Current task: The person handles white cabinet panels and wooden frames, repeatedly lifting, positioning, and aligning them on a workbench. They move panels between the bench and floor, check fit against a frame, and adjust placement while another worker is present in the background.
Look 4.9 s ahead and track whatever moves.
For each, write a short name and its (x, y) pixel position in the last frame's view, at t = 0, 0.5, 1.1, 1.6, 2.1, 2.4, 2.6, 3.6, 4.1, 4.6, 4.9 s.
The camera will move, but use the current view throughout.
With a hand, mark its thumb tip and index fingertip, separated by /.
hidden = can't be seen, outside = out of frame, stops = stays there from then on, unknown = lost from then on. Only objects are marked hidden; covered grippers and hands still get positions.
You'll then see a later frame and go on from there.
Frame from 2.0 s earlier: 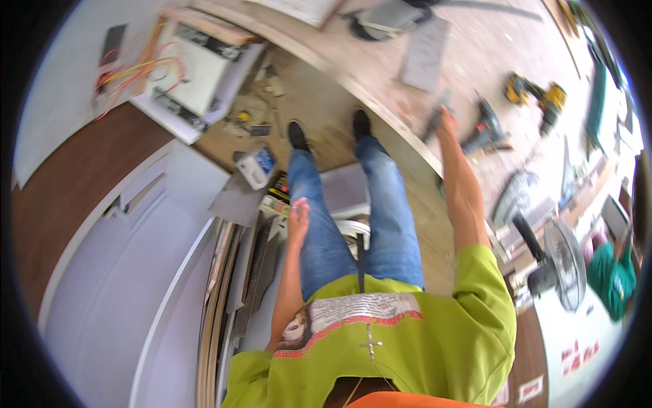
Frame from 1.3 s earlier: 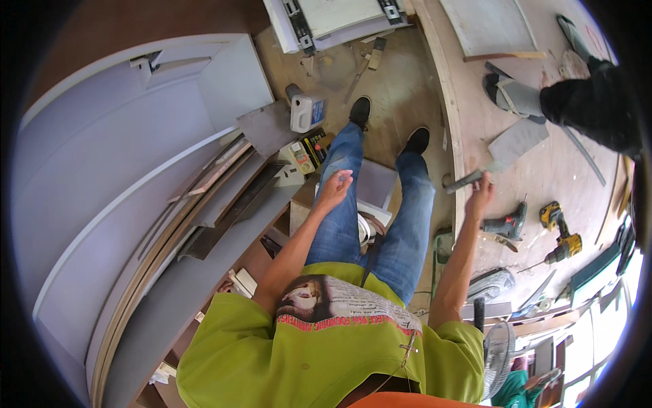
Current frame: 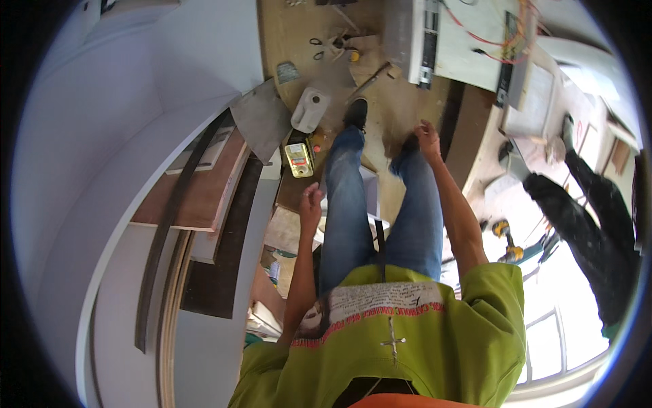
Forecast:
left hand: (317, 192)/(316, 185) (276, 165)/(278, 159) (341, 135)/(341, 124) (500, 177)/(497, 146) (517, 263)/(536, 250) (439, 176)/(440, 136) (440, 166)/(442, 124) (433, 176)/(433, 150) (428, 149)/(419, 136) (458, 162)/(447, 144) (474, 183)/(466, 164)
right hand: (415, 125)/(422, 120) (419, 183)/(419, 179) (449, 190)/(453, 185) (541, 265)/(545, 224) (540, 291)/(549, 260) (509, 245)/(514, 232) (446, 215)/(443, 211) (394, 239)/(392, 234) (401, 261)/(399, 255) (412, 260)/(410, 253) (394, 275)/(388, 269)

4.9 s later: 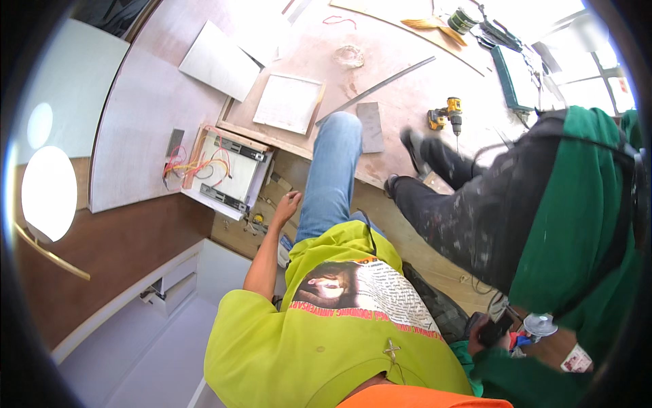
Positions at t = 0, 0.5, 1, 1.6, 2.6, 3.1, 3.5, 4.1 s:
left hand: (297, 195)/(294, 193) (311, 108)/(309, 111) (283, 72)/(283, 85) outside/(306, 2) outside outside outside outside
right hand: (393, 264)/(390, 265) (384, 235)/(382, 235) (435, 59)/(432, 63) outside unknown

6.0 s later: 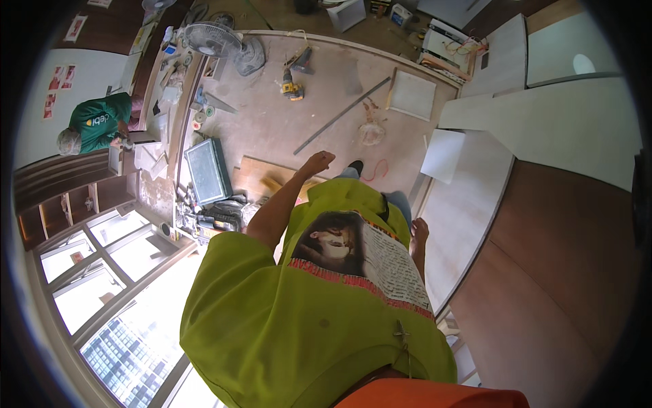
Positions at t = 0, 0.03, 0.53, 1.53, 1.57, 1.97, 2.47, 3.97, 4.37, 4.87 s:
glossy white cabinet door: (545, 124) (545, 124) (545, 124) (545, 124) (545, 124) (545, 124) (545, 124) hidden (582, 80) outside
left hand: (333, 157)/(331, 160) (332, 157)/(331, 160) (339, 151)/(338, 156) (282, 34)/(286, 36) (281, 28)/(285, 31) (284, 55)/(288, 60) (303, 25)/(305, 32) outside outside/(309, 1) outside
right hand: (417, 219)/(416, 218) (416, 221)/(415, 220) (435, 186)/(433, 187) (397, 117)/(397, 117) (397, 115)/(397, 115) (387, 66)/(387, 69) (400, 49)/(399, 52) (514, 102)/(513, 119) (510, 142)/(494, 157) (501, 82)/(509, 96)

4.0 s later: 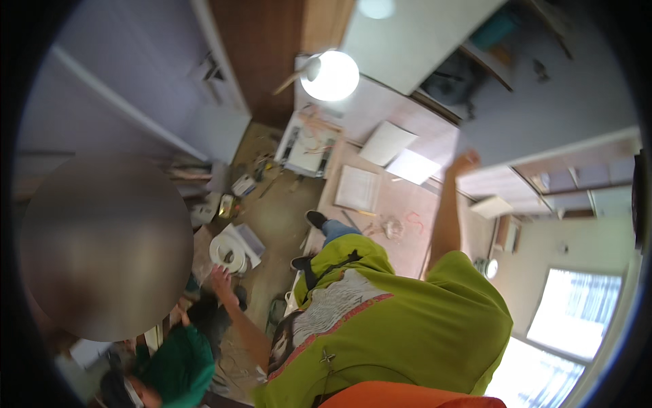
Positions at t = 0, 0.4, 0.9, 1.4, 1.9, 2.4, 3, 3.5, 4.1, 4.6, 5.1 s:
glossy white cabinet door: (545, 102) (524, 133) (467, 104) (465, 118) stops
left hand: (215, 270)/(217, 265) (291, 306)/(294, 305) (267, 279)/(268, 276) (311, 288)/(316, 285) (279, 292)/(281, 288) (296, 302)/(299, 299) (270, 300)/(273, 294) (289, 308)/(293, 304) (282, 308)/(286, 304) (308, 303)/(315, 296) (305, 322)/(308, 316)
right hand: (466, 150)/(472, 153) (478, 155)/(486, 171) (410, 130)/(416, 124) (350, 187)/(349, 184) (341, 188)/(340, 183) (353, 220)/(354, 216) (351, 229)/(351, 224) (338, 221)/(338, 217) (330, 230)/(330, 223) (326, 266)/(323, 250) (342, 233)/(343, 227)

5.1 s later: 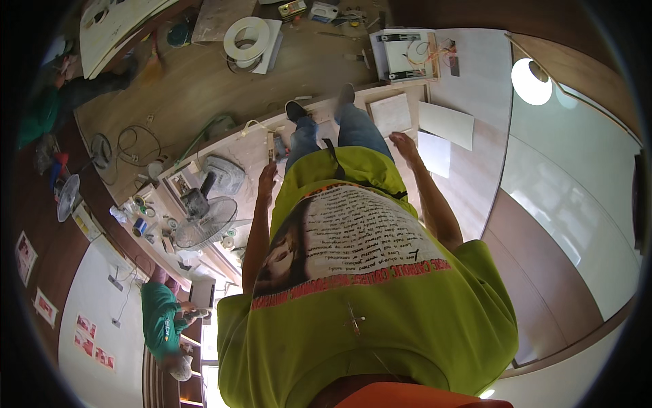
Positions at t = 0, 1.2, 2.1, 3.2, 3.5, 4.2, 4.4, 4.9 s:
left hand: (273, 165)/(276, 162) (257, 146)/(258, 144) (290, 44)/(287, 47) (284, 9)/(284, 13) (291, 17)/(291, 21) (316, 44)/(312, 42) (318, 37)/(313, 37) (320, 37)/(316, 36)
right hand: (390, 136)/(391, 134) (366, 130)/(361, 128) (376, 81)/(374, 81) (371, 40)/(369, 40) (369, 45)/(366, 45) (346, 61)/(348, 65) (342, 74)/(352, 74) (352, 55)/(350, 60)

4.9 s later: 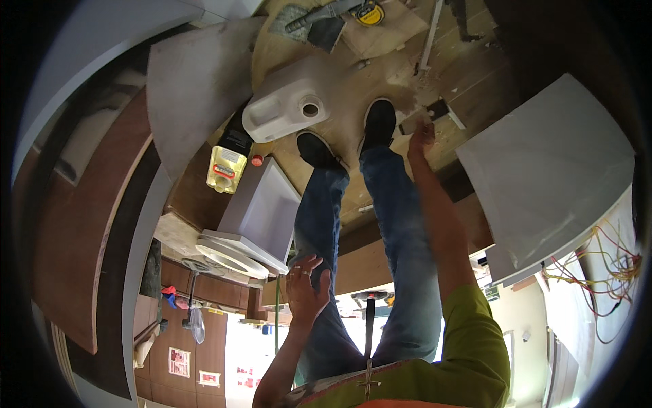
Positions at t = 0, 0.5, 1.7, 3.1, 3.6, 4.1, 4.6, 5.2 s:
small wooden-handled brush: (424, 117) (383, 35) (383, 35) (383, 35) (383, 35) hidden hidden hidden
thin grey-white laminate panel: (199, 87) (199, 87) (199, 87) (199, 87) (192, 93) (327, 165) (474, 376) (546, 330)
left hand: (326, 272)/(318, 260) (328, 267)/(321, 259) (360, 311)/(358, 302) (321, 325)/(326, 315) (317, 331)/(323, 323) (286, 311)/(288, 302) (242, 301)/(245, 288) (258, 310)/(259, 294)
right hand: (419, 116)/(420, 126) (378, 82)/(385, 78) (453, 223)/(450, 207) (242, 178)/(243, 170) (187, 80)/(200, 89) (398, 234)/(395, 213) (475, 397)/(486, 385) (553, 344)/(560, 337)

